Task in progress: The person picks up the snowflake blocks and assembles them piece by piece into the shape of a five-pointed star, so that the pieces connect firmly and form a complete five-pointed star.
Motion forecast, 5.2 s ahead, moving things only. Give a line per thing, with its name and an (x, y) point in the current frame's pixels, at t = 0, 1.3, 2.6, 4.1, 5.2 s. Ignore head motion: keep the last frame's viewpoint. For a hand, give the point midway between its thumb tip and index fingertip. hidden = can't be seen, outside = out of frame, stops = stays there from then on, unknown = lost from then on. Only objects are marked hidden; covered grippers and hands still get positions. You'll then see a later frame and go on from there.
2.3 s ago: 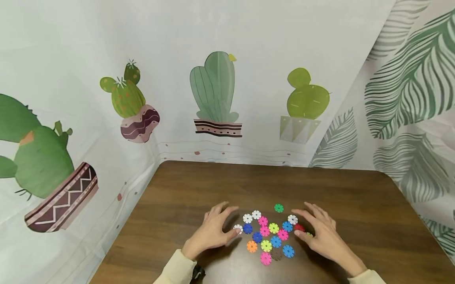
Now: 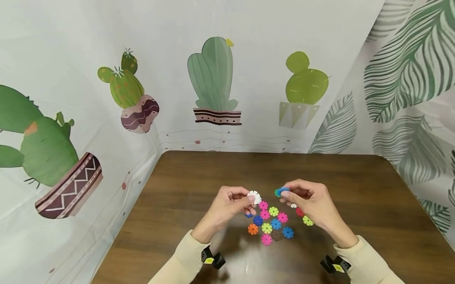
white snowflake block: (253, 197) (263, 206) (259, 197) (255, 195) (259, 197)
light blue snowflake block: (284, 191) (272, 203) (266, 191) (259, 186) (265, 189)
pink snowflake block: (283, 218) (283, 218) (283, 218) (282, 214) (276, 195)
left hand: (257, 201) (264, 210) (263, 200) (257, 196) (262, 199)
right hand: (284, 195) (272, 206) (277, 200) (282, 218) (276, 200)

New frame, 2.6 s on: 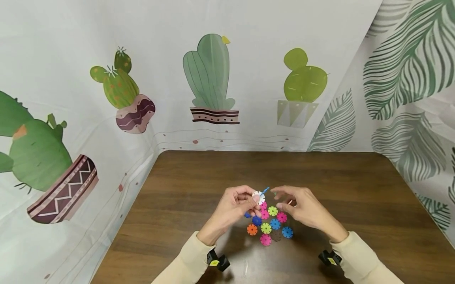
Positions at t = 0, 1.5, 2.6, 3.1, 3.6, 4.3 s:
pink snowflake block: (282, 217) (281, 214) (274, 196) (272, 196) (272, 198) (267, 200)
right hand: (276, 201) (281, 218) (275, 201) (272, 201) (272, 204) (267, 204)

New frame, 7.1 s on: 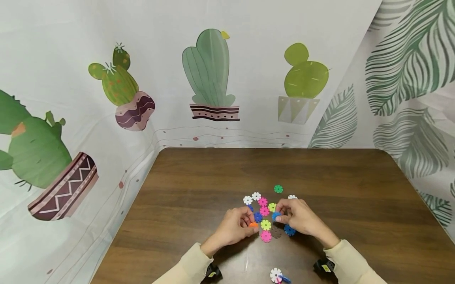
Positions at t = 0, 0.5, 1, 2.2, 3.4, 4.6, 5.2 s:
orange snowflake block: (253, 225) (259, 214) (259, 215) (264, 221) (258, 207) (266, 212) (269, 217)
light blue snowflake block: (277, 217) (271, 209) (270, 211) (270, 218) (263, 199) (270, 200) (270, 204)
light blue snowflake block: (290, 230) (290, 230) (290, 230) (290, 230) (289, 232) (279, 210) (280, 215)
left hand: (256, 229) (261, 216) (261, 216) (265, 222) (260, 208) (267, 213) (270, 219)
right hand: (278, 218) (272, 211) (269, 214) (271, 221) (288, 232) (278, 212) (279, 219)

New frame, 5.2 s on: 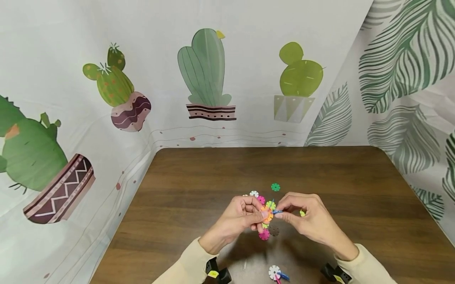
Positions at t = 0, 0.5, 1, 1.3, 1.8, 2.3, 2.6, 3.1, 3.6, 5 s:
orange snowflake block: (266, 215) (262, 215) (265, 253) (267, 260) stops
light blue snowflake block: (267, 202) (268, 205) (273, 250) (277, 259) stops
light blue snowflake block: (277, 212) (272, 213) (274, 259) (277, 266) (276, 261) stops
pink snowflake block: (264, 234) (264, 234) (264, 234) (264, 234) (264, 234) (263, 234) (262, 235) (260, 212) (260, 213) (259, 209)
brown snowflake block: (274, 230) (274, 230) (274, 230) (274, 230) (274, 230) (275, 230) (275, 225) (281, 202) (273, 205) (267, 207)
left hand: (267, 216) (263, 218) (268, 255) (269, 260) (268, 238) (267, 237) (264, 238) (260, 215) (262, 215) (261, 209)
right hand: (276, 216) (273, 215) (272, 231) (273, 232) (274, 232) (275, 232) (276, 226) (278, 205) (276, 208) (267, 212)

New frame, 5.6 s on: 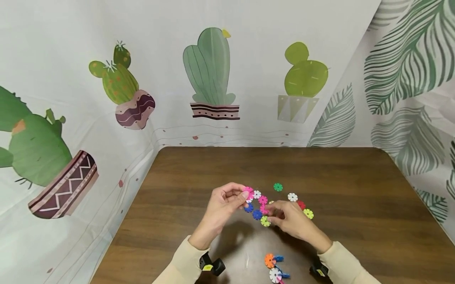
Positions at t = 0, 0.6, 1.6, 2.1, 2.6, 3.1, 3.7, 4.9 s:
pink snowflake block: (248, 193) (244, 189) (242, 189) (245, 191) (252, 197) (255, 202) (259, 206) (254, 204)
brown snowflake block: (255, 189) (248, 183) (242, 180) (247, 181) (255, 187) (261, 194) (264, 199) (259, 197)
yellow-green snowflake block: (265, 221) (265, 220) (268, 225) (267, 212) (270, 201) (267, 200) (268, 203) (263, 203)
left hand: (250, 194) (246, 187) (244, 188) (247, 190) (253, 196) (257, 201) (260, 205) (256, 204)
right hand: (267, 215) (266, 220) (270, 226) (266, 217) (269, 204) (265, 204) (268, 208) (289, 193)

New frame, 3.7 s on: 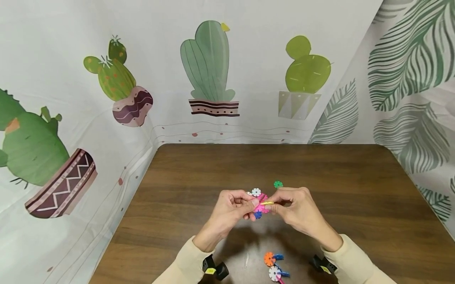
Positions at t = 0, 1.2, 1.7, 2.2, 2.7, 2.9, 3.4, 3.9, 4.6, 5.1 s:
pink snowflake block: (258, 205) (253, 203) (267, 232) (268, 241) stops
brown snowflake block: (263, 198) (258, 196) (274, 227) (276, 237) stops
yellow-green snowflake block: (267, 203) (262, 202) (276, 235) (275, 245) stops
dark blue snowflake block: (257, 215) (257, 215) (257, 215) (257, 215) (257, 215) (257, 215) (258, 214) (256, 215) (257, 204) (262, 196)
left hand: (259, 204) (256, 203) (269, 232) (269, 238) (260, 213) (260, 213) (260, 214) (258, 217) (260, 207) (264, 196)
right hand: (267, 208) (289, 192) (295, 190) (296, 189) (298, 188) (298, 190) (294, 196) (293, 196) (295, 194) (288, 194)

